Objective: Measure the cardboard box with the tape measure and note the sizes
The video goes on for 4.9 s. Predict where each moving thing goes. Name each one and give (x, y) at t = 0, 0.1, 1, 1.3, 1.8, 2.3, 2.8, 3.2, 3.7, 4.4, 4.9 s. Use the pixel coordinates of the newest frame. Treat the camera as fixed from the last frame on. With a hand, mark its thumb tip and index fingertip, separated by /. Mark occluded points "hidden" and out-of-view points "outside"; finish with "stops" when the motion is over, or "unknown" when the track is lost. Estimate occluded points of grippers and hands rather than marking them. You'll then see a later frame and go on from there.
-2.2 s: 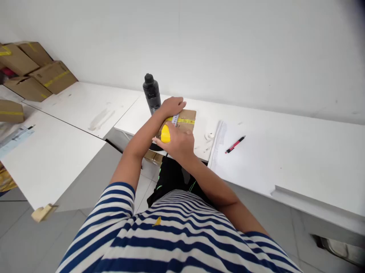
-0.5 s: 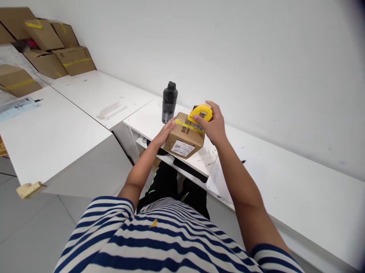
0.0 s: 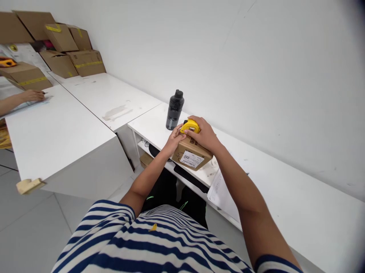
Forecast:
small cardboard box with yellow tape: (192, 152) (192, 153) (194, 147) (194, 147) (195, 146) (195, 146) (195, 146) (195, 145) (195, 145) (195, 145) (193, 142)
yellow tape measure: (191, 127) (190, 127) (212, 137) (213, 137) (229, 145) (229, 145) (229, 145) (227, 147) (222, 153) (225, 153) (223, 151)
red and black pen: (245, 177) (245, 177) (245, 177) (245, 177) (245, 177) (245, 177) (245, 177) (245, 177) (245, 177) (245, 177) (235, 171)
left hand: (186, 135)/(184, 125) (186, 135)/(184, 124) (187, 129)/(184, 129) (185, 130)/(182, 126) (185, 128)/(181, 125) (185, 128)/(181, 126) (186, 128)/(181, 127) (185, 128)/(181, 128) (186, 128)/(180, 128) stops
right hand: (186, 131)/(186, 119) (186, 131)/(185, 120) (206, 141)/(205, 130) (209, 141)/(207, 131) (222, 148)/(221, 136) (222, 148)/(222, 136) (222, 148)/(222, 137) (225, 152)/(223, 139) (224, 158)/(216, 153) (239, 172)/(255, 162) (244, 174)/(237, 169)

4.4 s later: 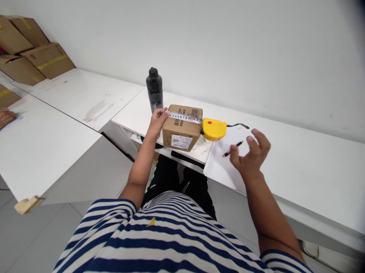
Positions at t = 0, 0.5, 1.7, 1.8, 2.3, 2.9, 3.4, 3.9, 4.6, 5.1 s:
yellow tape measure: (214, 129) (211, 127) (210, 128) (210, 127) (211, 128) (211, 128) (211, 128) (213, 128) (217, 118) (211, 114)
red and black pen: (233, 149) (226, 145) (245, 143) (245, 143) (245, 143) (246, 143) (247, 142) (235, 143) (215, 151) (215, 151)
right hand: (230, 144)/(244, 131) (238, 144)/(231, 142) (224, 139)/(224, 147) (225, 138)/(225, 147) (225, 139)/(226, 147) (226, 139)/(226, 147) (228, 139)/(227, 146) (236, 141)/(236, 133) (210, 127)/(213, 118) (205, 122)/(210, 113)

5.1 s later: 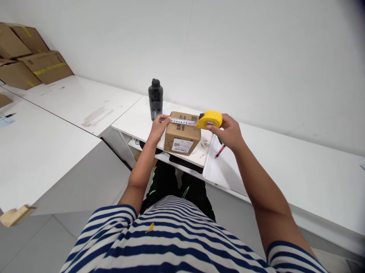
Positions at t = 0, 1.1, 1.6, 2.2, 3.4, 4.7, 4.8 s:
small cardboard box with yellow tape: (182, 133) (193, 143) (193, 146) (191, 143) (199, 140) (193, 140) (192, 141)
yellow tape measure: (210, 120) (195, 112) (196, 118) (210, 136) (227, 159) (219, 115) (224, 120)
left hand: (171, 117)/(168, 118) (187, 129)/(176, 120) (191, 126)/(190, 116) (190, 124)/(188, 119) (187, 124)/(192, 122) (190, 122)/(190, 115) (187, 121)/(188, 117)
right hand: (205, 127)/(209, 120) (187, 115)/(198, 109) (192, 123)/(192, 110) (205, 140)/(205, 127) (217, 164)/(229, 144) (215, 118)/(222, 104) (220, 122)/(227, 111)

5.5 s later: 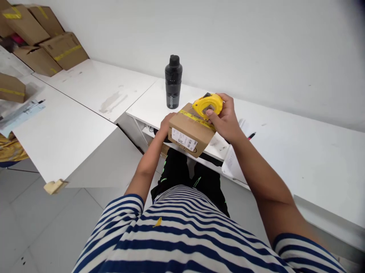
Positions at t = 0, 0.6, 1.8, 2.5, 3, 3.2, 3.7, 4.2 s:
small cardboard box with yellow tape: (190, 131) (199, 138) (202, 133) (203, 131) (206, 126) (205, 126) (199, 127) (201, 115)
yellow tape measure: (208, 105) (189, 108) (196, 107) (206, 113) (245, 127) (246, 128) (225, 118) (270, 115)
left hand: (181, 116)/(177, 118) (186, 118)/(183, 112) (189, 116)/(178, 104) (188, 118)/(190, 112) (189, 114)/(188, 110) (189, 113)/(187, 108) (186, 114)/(181, 106) (180, 107)/(174, 102)
right hand: (206, 113)/(212, 93) (185, 116)/(185, 97) (195, 114)/(188, 101) (205, 121)/(198, 110) (243, 135)/(236, 117) (241, 135)/(233, 117) (222, 125)/(217, 105) (252, 124)/(265, 98)

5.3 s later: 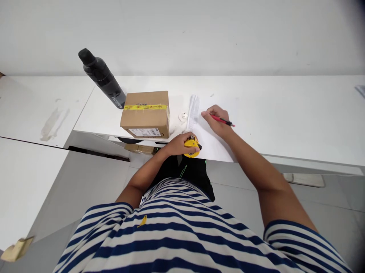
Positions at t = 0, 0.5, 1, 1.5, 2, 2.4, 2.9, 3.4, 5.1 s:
small cardboard box with yellow tape: (146, 114) (146, 114) (146, 114) (146, 114) (146, 114) (146, 114) (146, 114) (146, 114) (148, 122)
red and black pen: (221, 120) (213, 120) (215, 120) (216, 121) (216, 121) (217, 120) (218, 120) (212, 118) (191, 130)
left hand: (199, 151)/(195, 144) (199, 152)/(196, 144) (200, 152)/(196, 144) (200, 151)/(196, 144) (200, 151)/(196, 144) (200, 152)/(196, 144) (200, 152)/(196, 144) (200, 153)/(196, 145) (131, 111)/(122, 120)
right hand: (202, 111)/(205, 117) (195, 117)/(200, 125) (195, 117)/(203, 126) (196, 117)/(203, 126) (197, 117)/(203, 126) (198, 117)/(205, 126) (198, 116)/(202, 125) (207, 112)/(207, 108) unknown

